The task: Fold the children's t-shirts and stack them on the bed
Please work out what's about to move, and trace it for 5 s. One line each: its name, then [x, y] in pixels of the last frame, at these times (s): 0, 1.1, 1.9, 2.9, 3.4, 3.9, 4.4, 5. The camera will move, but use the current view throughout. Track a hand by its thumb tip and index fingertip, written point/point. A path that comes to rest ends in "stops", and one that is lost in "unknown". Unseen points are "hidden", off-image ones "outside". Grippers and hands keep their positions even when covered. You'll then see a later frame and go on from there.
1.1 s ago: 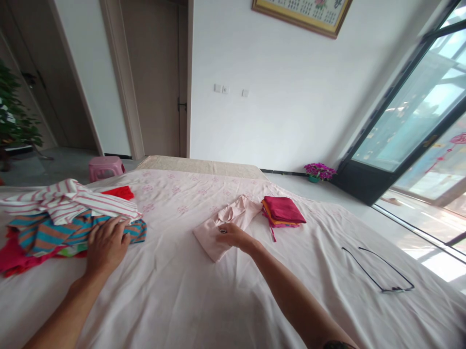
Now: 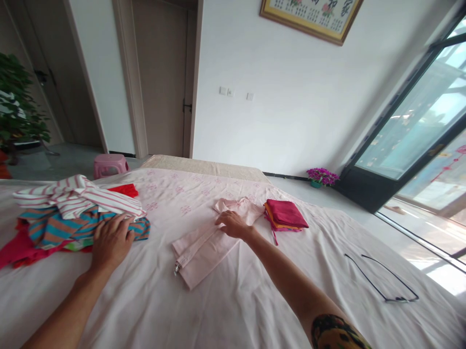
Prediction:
pale pink t-shirt: [217, 240] [233, 238] [226, 237] [151, 211] [107, 197] stops
dark red t-shirt: [286, 212] [286, 212] [286, 212] [286, 212] [288, 210] [232, 229] [223, 237] [202, 262]
left hand: [131, 230]/[134, 218] [229, 238]/[226, 234] [211, 235]/[207, 229] unknown
right hand: [224, 228]/[217, 224] [261, 243]/[257, 240] [268, 236]/[266, 237] [273, 226]/[272, 213] [283, 209]/[282, 212] [253, 220]/[249, 216] [231, 237]/[227, 238] [236, 243]/[227, 240]

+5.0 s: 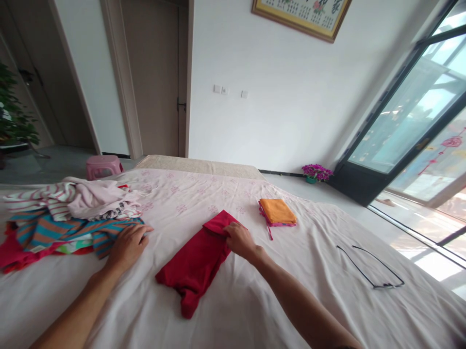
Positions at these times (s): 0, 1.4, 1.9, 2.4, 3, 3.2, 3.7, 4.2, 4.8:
dark red t-shirt: [198, 260] hidden hidden [76, 206] stops
orange t-shirt: [277, 210] [277, 210] [283, 209] [251, 200] [217, 231] [215, 231] [233, 223] [214, 241] [214, 241]
right hand: [232, 240]/[223, 237] [237, 213]/[234, 201] [272, 214]/[272, 214] [264, 199]/[259, 202] [215, 253]/[213, 245] [222, 232]/[220, 235] [240, 222]/[241, 216] [224, 223]/[216, 217] [234, 217]/[225, 209]

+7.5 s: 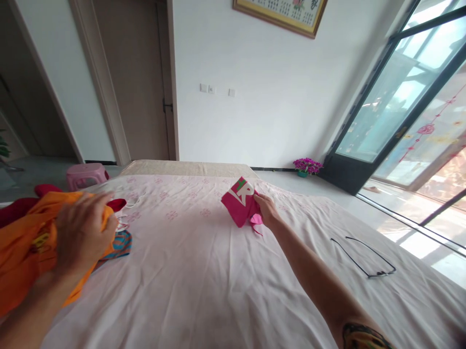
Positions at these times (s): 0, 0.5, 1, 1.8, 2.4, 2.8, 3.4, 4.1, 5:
hot pink printed t-shirt: [241, 203] [228, 230] [230, 229] [233, 228] [233, 248] [231, 252] [121, 170] [109, 206] [109, 206]
left hand: [110, 217]/[112, 197] [126, 245]/[132, 236] [127, 246]/[134, 237] [127, 244]/[132, 236] [127, 245]/[133, 237] [156, 239]/[156, 223] [93, 149]/[98, 149] [100, 240]/[108, 223] [134, 264]/[143, 252]
right hand: [253, 196]/[249, 200] [255, 211]/[255, 206] [255, 209]/[251, 202] [246, 242]/[242, 246] [243, 219]/[242, 222] [229, 205]/[228, 208] [227, 235]/[220, 236] [233, 250]/[225, 248] [232, 249]/[225, 247]

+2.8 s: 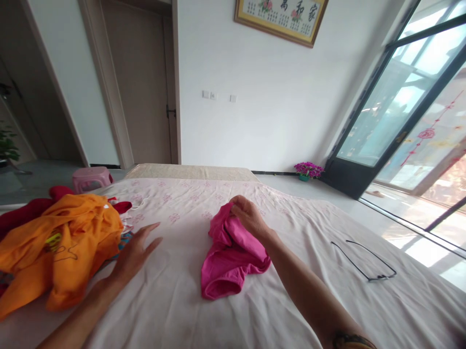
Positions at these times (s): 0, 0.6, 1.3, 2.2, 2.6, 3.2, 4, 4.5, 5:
orange t-shirt: [62, 244] [62, 244] [62, 244] [62, 244] [62, 244] [66, 249] [173, 261] stops
hot pink printed t-shirt: [232, 252] [126, 172] [119, 207] stops
left hand: [160, 239]/[160, 224] [105, 153]/[108, 153] [108, 239]/[115, 223] [138, 263]/[146, 252] [137, 264]/[146, 254] [57, 237]/[31, 227] [179, 263]/[185, 260] [153, 261]/[156, 252] [151, 257]/[156, 252]
right hand: [229, 207]/[228, 210] [227, 236]/[221, 236] [233, 251]/[226, 249] stops

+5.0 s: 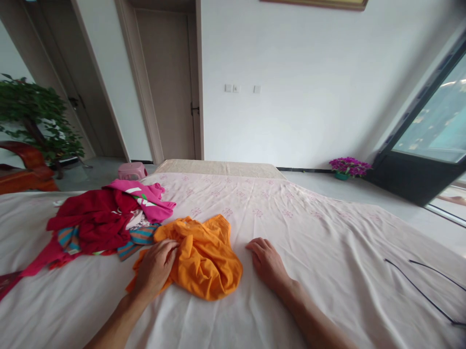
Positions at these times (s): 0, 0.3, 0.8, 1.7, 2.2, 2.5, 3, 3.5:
orange t-shirt: [197, 256] [197, 256] [196, 255] [226, 248] [238, 262] [231, 259] [212, 230] [206, 253]
left hand: [174, 249]/[178, 245] [171, 247]/[170, 239] [170, 247]/[175, 242] [177, 245]/[176, 244] [181, 258]/[184, 242] [172, 247]/[177, 239] unknown
right hand: [255, 254]/[246, 250] [251, 259]/[242, 254] [240, 258]/[239, 265] [283, 226]/[279, 229] [292, 234]/[285, 228] [273, 299]/[263, 277] [266, 253]/[261, 253] [268, 278]/[251, 264]

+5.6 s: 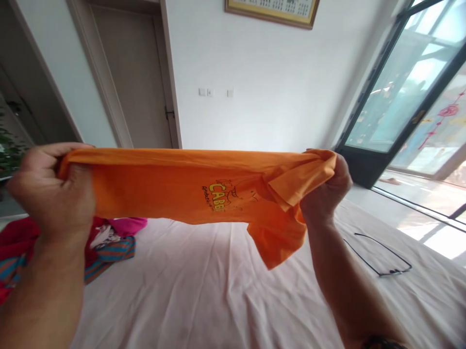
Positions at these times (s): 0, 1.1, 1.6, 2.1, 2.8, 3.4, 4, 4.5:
orange t-shirt: [208, 192] [201, 231] [212, 252] [208, 258] stops

